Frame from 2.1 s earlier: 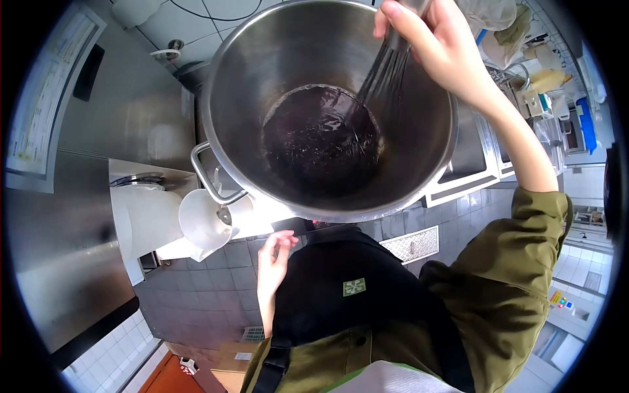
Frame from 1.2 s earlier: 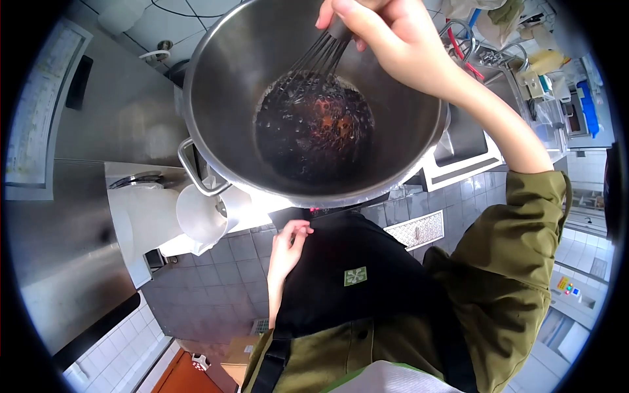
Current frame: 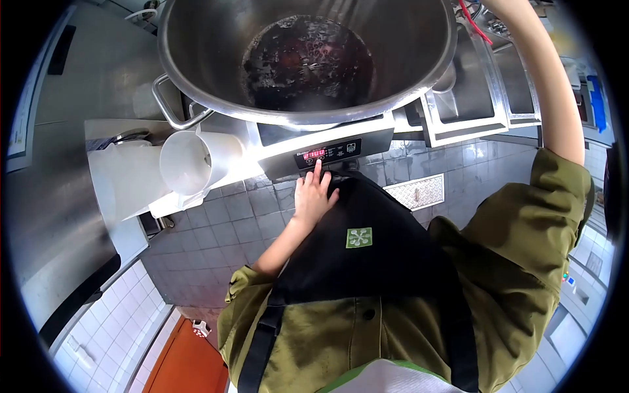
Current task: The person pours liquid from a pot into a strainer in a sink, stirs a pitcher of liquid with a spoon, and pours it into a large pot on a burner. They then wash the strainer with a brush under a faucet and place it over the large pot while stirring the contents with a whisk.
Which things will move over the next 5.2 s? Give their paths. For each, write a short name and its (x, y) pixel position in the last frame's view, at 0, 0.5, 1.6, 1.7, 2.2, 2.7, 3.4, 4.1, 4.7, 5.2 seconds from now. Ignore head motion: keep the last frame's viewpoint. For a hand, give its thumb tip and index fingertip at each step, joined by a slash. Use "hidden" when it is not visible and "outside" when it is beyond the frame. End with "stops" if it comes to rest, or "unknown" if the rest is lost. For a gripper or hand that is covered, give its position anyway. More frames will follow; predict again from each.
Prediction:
metal whisk: (339, 12) outside (479, 78) stops
perforated steel strainer: (441, 79) (441, 79) (441, 79) (441, 79) (441, 79) (440, 62) (442, 61) (419, 65) (403, 74) (401, 73)
yellow brush with white handle: hidden hidden hidden hidden hidden (537, 1) (550, 26) (432, 73) (428, 65) (424, 65)
chrome faucet knob: hidden hidden (513, 27) (513, 27) (454, 9) (445, 6) stops
left hand: (335, 191)/(327, 173) (345, 198)/(341, 178) (458, 162)/(452, 153) (457, 149)/(451, 141) (473, 80)/(469, 73) (456, 38)/(452, 41) (463, 59)/(457, 57) (450, 76)/(445, 81) (433, 81)/(427, 78) (432, 84)/(426, 79)

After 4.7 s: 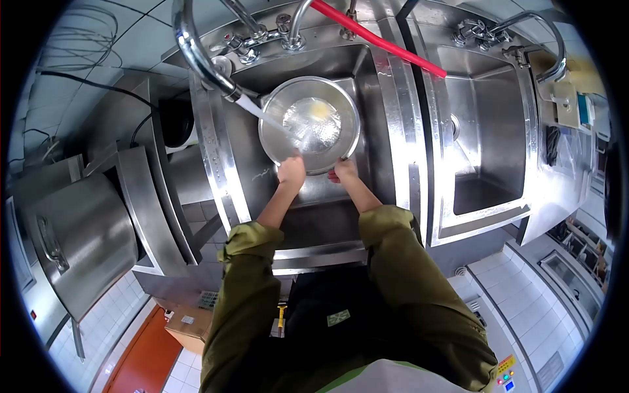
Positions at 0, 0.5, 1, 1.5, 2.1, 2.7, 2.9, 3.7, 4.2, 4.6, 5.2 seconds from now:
perforated steel strainer: (309, 125) (305, 123) (305, 122) (306, 122) (304, 121) (299, 125) (301, 123) (311, 118) (314, 115) (312, 118) (327, 113)
yellow brush with white handle: (311, 128) (302, 129) (295, 144) (282, 147) (329, 137) (302, 158) (277, 107) (286, 125) (302, 130) (332, 148) (309, 110)
left hand: (299, 163)/(295, 156) (297, 168)/(292, 159) (295, 175)/(289, 168) (282, 178)/(277, 173) (315, 164)/(314, 166) (265, 168)/(265, 163) (250, 141)/(251, 125) (284, 157)/(283, 150) (300, 163)/(271, 165) (289, 165)/(266, 162) (297, 158)/(288, 159)
right hand: (337, 156)/(332, 166) (332, 159)/(327, 162) (332, 158)/(328, 161) (329, 158)/(326, 161) (320, 160)/(318, 164) (329, 156)/(328, 160) (335, 153)/(335, 157) (287, 138)/(287, 142) (308, 140)/(310, 143) (337, 150)/(334, 149) (324, 127)/(324, 120)

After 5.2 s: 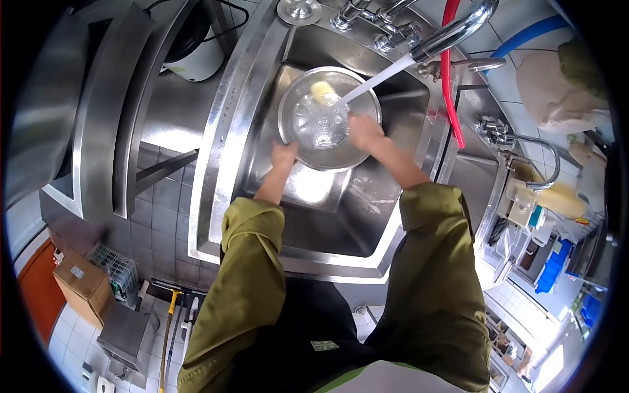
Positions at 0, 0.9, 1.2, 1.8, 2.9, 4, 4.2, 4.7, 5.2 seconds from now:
perforated steel strainer: (329, 118) (366, 119) (371, 105) (331, 77) (371, 155) (362, 150) (359, 155) (386, 123) (388, 118)
yellow brush with white handle: (338, 106) (366, 150) (348, 175) (381, 186) (376, 147) (369, 188) (370, 174) (391, 164) (368, 188)
left hand: (295, 144)/(280, 140) (299, 134)/(305, 81) (297, 115)/(301, 57) (254, 90)/(252, 66) (340, 103)/(383, 59) (369, 86)/(365, 67) (364, 94)/(359, 79) (347, 95)/(363, 53) (325, 137)/(318, 100)
right hand: (351, 131)/(352, 125) (360, 202)/(365, 173) (358, 225)/(362, 195) (378, 240)/(391, 210) (379, 200)/(380, 174) (400, 206)/(391, 183) (393, 196)/(385, 178) (390, 206)/(389, 187) (373, 229)/(380, 201)

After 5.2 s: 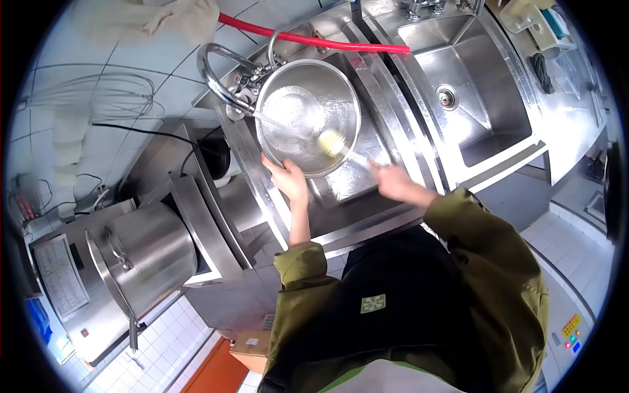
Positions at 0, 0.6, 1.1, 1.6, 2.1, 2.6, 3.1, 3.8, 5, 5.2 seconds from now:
perforated steel strainer: (308, 118) (311, 123) (329, 143) (332, 129) (318, 128) (283, 125) (280, 123) (300, 133) (330, 158) (330, 154)
yellow brush with white handle: (353, 157) (345, 167) (366, 162) (365, 163) (345, 161) (337, 137) (336, 144) (329, 157) (377, 168) (380, 169)
left hand: (285, 164)/(264, 154) (297, 173)/(279, 169) (306, 166)/(292, 164) (300, 127)/(289, 122) (299, 162)/(286, 154) (266, 172)/(255, 164) (262, 171)/(250, 163) (263, 164)/(252, 144) (302, 137)/(296, 132) (302, 132)/(296, 129)
right hand: (382, 179)/(373, 156) (363, 182)/(360, 179) (383, 176)/(384, 175) (382, 181)/(383, 178) (364, 176)/(359, 169) (367, 177)/(356, 156) (362, 181)/(357, 169) (360, 163)/(356, 153) (406, 194)/(393, 171) (407, 196)/(398, 174)

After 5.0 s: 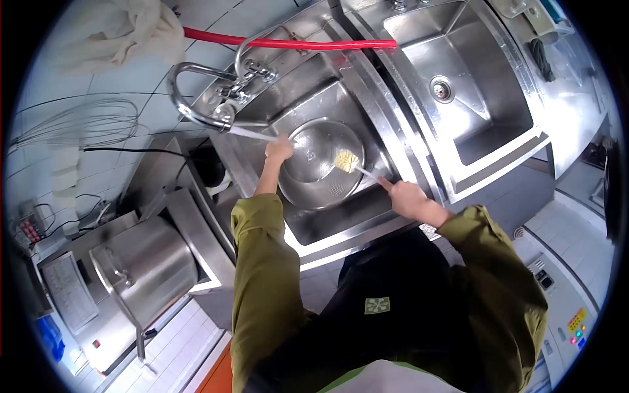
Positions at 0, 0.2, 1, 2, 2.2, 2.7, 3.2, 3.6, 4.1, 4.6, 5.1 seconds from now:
perforated steel strainer: (320, 163) (322, 157) (338, 152) (280, 159) (279, 153) (271, 151) (292, 178) (288, 156) (286, 133) (296, 150) (301, 153)
yellow brush with white handle: (367, 173) (369, 172) (362, 162) (309, 175) (307, 174) (325, 169) (295, 150) (333, 176) (321, 170) (305, 154) (347, 136)
left hand: (290, 143)/(284, 138) (292, 137)/(286, 134) (317, 180)/(316, 181) (243, 158)/(237, 137) (244, 150)/(241, 131) (234, 156)/(225, 129) (259, 161)/(256, 151) (255, 148)/(251, 141) (272, 154)/(257, 136) (279, 162)/(265, 142) (267, 178)/(251, 159)
right hand: (398, 199)/(384, 175) (399, 200)/(389, 178) (391, 193)/(386, 173) (358, 173)/(337, 156) (355, 172)/(334, 155) (368, 176)/(350, 156) (362, 130)/(329, 123) (385, 165)/(361, 150) (396, 187)/(378, 161) (361, 162)/(346, 138) (392, 154)/(384, 130)

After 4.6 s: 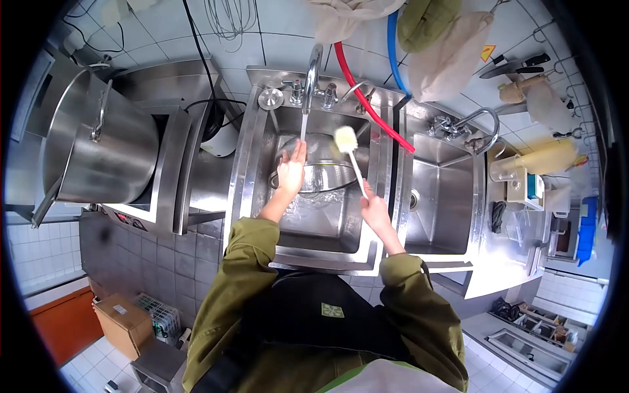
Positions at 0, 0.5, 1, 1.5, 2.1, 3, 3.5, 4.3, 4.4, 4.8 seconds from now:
perforated steel strainer: (316, 165) (326, 169) (332, 149) (312, 168) (322, 181) (320, 189) (334, 173) (377, 205) (379, 205) (390, 207)
yellow brush with white handle: (356, 169) (380, 178) (359, 205) (347, 183) (530, 139) (513, 80) (525, 76) stops
left hand: (297, 163)/(302, 142) (287, 166)/(291, 144) (302, 171)/(296, 158) (283, 182)/(267, 157) (290, 181)/(285, 156) (292, 190)/(290, 160) (304, 191)/(318, 167) (345, 100)/(339, 98) (342, 98)/(336, 96) (349, 105)/(343, 99)
right hand: (362, 201)/(362, 181) (380, 210)/(384, 193) (359, 238)/(361, 219) (350, 199)/(341, 187) (528, 79)/(524, 85) (518, 74)/(524, 64) (387, 183)/(371, 158) (415, 223)/(405, 207) (415, 223)/(406, 207) (418, 221)/(415, 207)

